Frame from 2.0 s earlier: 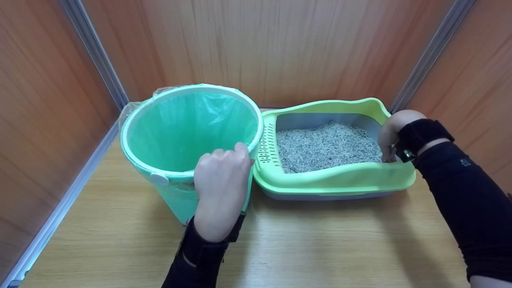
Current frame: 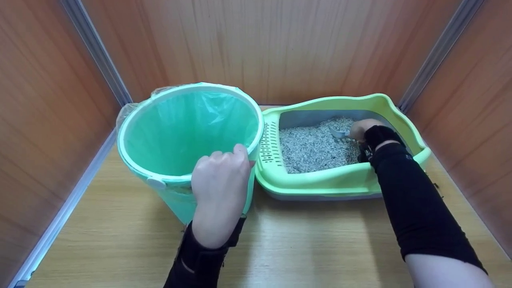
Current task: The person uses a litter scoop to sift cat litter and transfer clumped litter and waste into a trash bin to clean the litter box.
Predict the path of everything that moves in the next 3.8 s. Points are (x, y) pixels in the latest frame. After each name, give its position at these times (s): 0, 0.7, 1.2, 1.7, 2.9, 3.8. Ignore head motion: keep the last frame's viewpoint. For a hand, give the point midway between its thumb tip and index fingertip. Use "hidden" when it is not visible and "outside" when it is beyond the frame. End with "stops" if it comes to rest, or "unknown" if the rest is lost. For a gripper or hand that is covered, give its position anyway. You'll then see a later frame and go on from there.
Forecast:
light blue slotted litter scoop: hidden (341, 130) (342, 130) (342, 124) (331, 119) (350, 107)

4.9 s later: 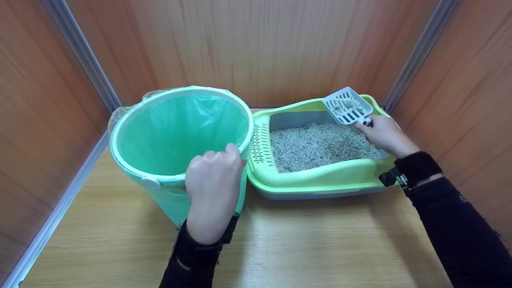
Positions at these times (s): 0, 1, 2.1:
light blue slotted litter scoop: (348, 106) (337, 109) (337, 97)

